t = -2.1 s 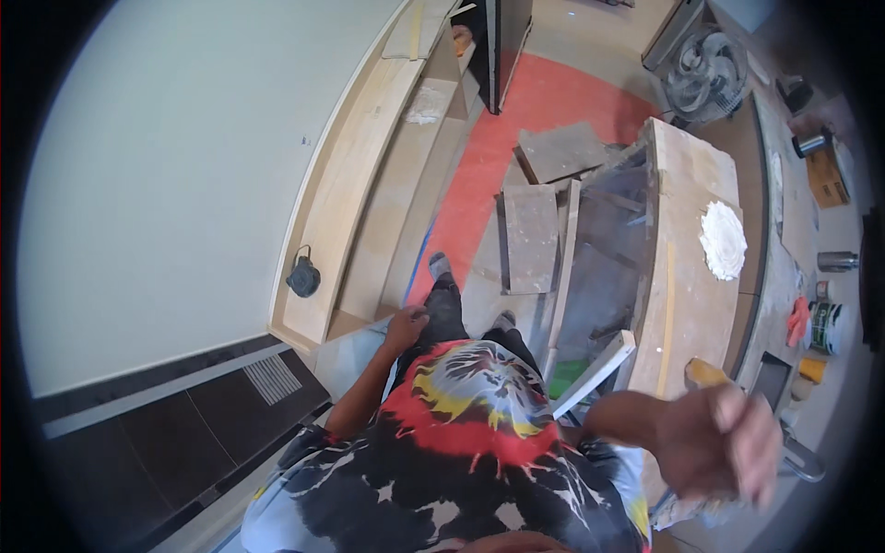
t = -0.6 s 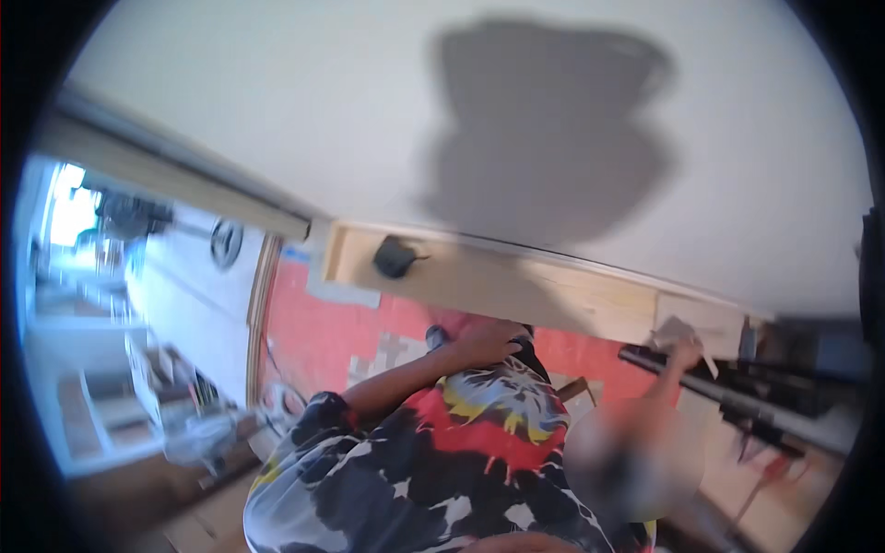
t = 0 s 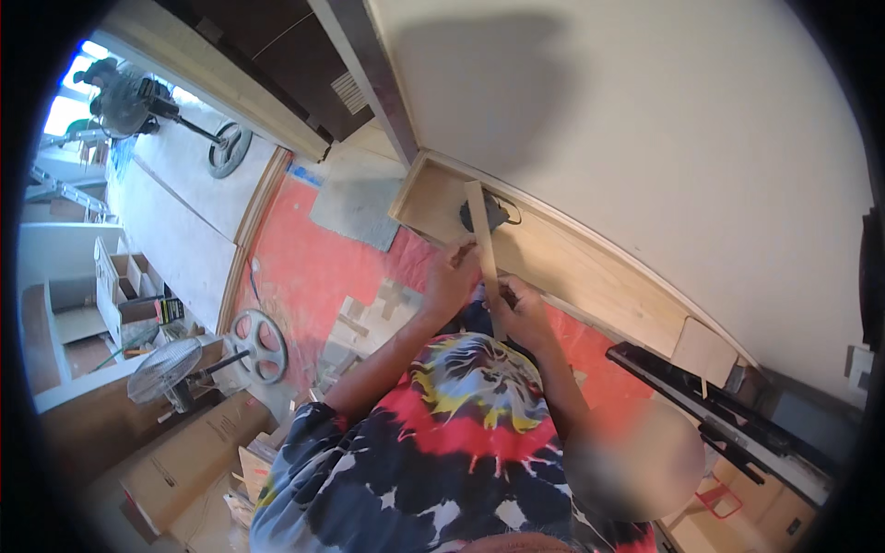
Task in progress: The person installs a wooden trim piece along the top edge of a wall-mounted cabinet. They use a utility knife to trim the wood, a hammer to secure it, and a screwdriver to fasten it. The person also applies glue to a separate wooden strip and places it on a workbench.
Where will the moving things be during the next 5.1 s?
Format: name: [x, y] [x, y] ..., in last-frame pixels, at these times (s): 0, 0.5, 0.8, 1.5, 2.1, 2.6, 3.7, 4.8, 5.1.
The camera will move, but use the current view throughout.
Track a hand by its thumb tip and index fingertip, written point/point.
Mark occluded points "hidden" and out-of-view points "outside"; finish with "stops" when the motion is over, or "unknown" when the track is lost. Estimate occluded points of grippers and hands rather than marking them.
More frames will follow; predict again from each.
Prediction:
thin light wooden trim strip: [485, 256] [456, 252] [462, 202] [428, 228] [420, 193] [424, 181] stops
left hand: [479, 250]/[482, 241] [445, 239]/[450, 235] [396, 200]/[397, 196] [419, 173]/[428, 163] stops
right hand: [492, 294]/[491, 286] [456, 253]/[460, 239] [466, 210]/[468, 206] [417, 224]/[430, 222] [411, 193]/[429, 191] [407, 184]/[427, 180] stops

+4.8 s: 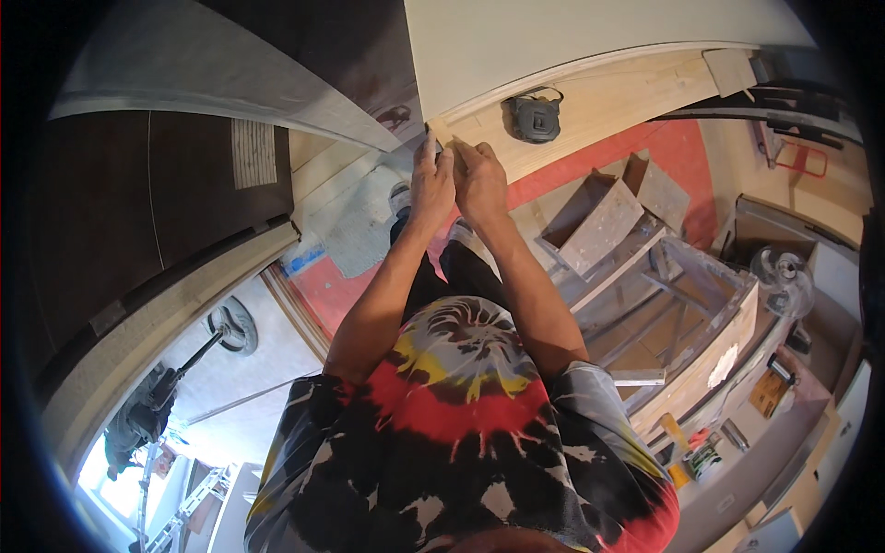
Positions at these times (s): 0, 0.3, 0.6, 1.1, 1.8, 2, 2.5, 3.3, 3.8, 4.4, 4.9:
thin light wooden trim strip: [449, 147] [450, 146] [448, 142] [444, 136] [500, 207] [504, 209] [507, 209] [492, 193] [489, 191] [485, 189] [466, 182]
left hand: [447, 151]/[432, 131] [449, 150]/[432, 132] [450, 151]/[430, 132] [450, 148]/[437, 128] [461, 207]/[469, 208] [466, 221]/[470, 216] [471, 216]/[471, 208] [461, 244]/[465, 244] [460, 236]/[463, 232] [450, 246]/[451, 245] [448, 202]/[456, 170]
right hand: [453, 163]/[457, 140] [453, 163]/[457, 142] [454, 160]/[454, 144] [453, 156]/[453, 147] [458, 148]/[464, 138] [460, 147]/[468, 140] [456, 148]/[465, 142] [475, 182]/[488, 171] [475, 185]/[486, 173] [482, 201]/[495, 194] [476, 201]/[482, 198]

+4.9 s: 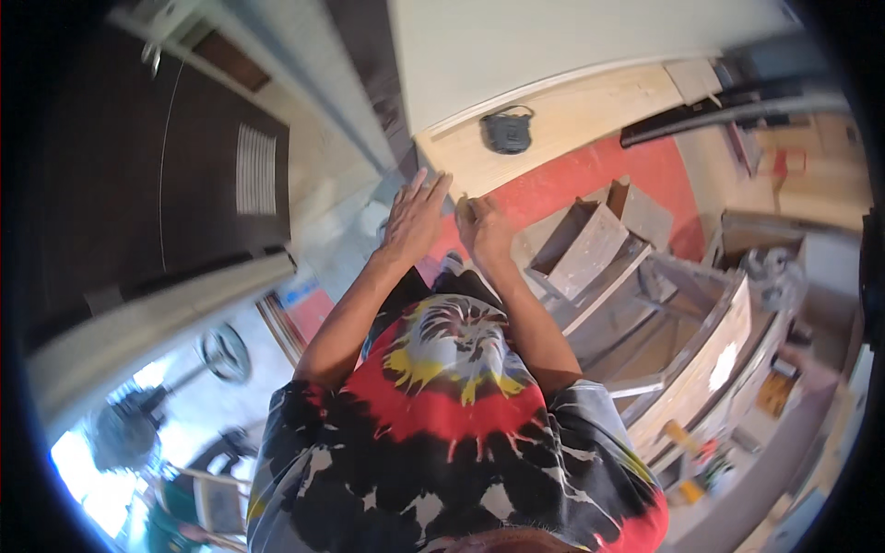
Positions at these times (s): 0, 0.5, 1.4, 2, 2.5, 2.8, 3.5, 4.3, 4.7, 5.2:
thin light wooden trim strip: [454, 191] [473, 208] [490, 199] [515, 227] [529, 210] [521, 192] [528, 220] [523, 223] [514, 213] [507, 213]
left hand: [438, 209]/[444, 179] [465, 212]/[483, 200] [493, 206]/[491, 197] [514, 227]/[509, 220] [517, 206]/[519, 198] [503, 193]/[507, 178] [490, 215]/[522, 199] [479, 231]/[501, 195] [471, 202]/[485, 160] [403, 230]/[418, 213]
right hand: [463, 210]/[469, 207] [482, 222]/[484, 227] [487, 216]/[490, 216] [468, 266]/[476, 270] [403, 283]/[411, 288] [370, 307]/[375, 311] [375, 303]/[385, 306] [369, 316]/[380, 319] [359, 318]/[370, 320] [367, 307]/[372, 308]

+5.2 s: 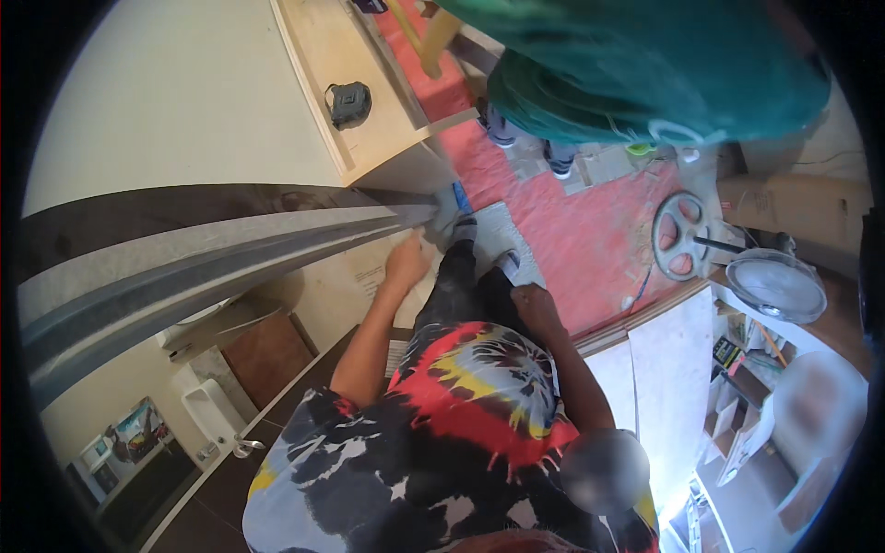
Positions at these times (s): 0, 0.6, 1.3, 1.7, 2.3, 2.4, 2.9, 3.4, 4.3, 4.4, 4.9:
thin light wooden trim strip: [411, 142] [430, 149] [427, 158] [424, 171] [417, 189] [417, 188] hidden hidden hidden hidden hidden
black door with taped papers: [371, 6] [371, 6] [371, 6] [371, 6] [371, 6] [371, 6] [371, 6] hidden outside outside outside
left hand: [428, 251]/[414, 235] [394, 322]/[384, 313] [425, 248]/[422, 231] [417, 168]/[408, 158] [403, 174]/[398, 178] [404, 176]/[399, 179] [383, 37]/[382, 45] outside outside outside outside
right hand: [510, 297]/[514, 291] [365, 193]/[363, 190] [398, 187]/[393, 182] [601, 140]/[599, 153] [590, 78]/[594, 84] [571, 69]/[575, 75] outside/[472, 2] outside outside outside outside

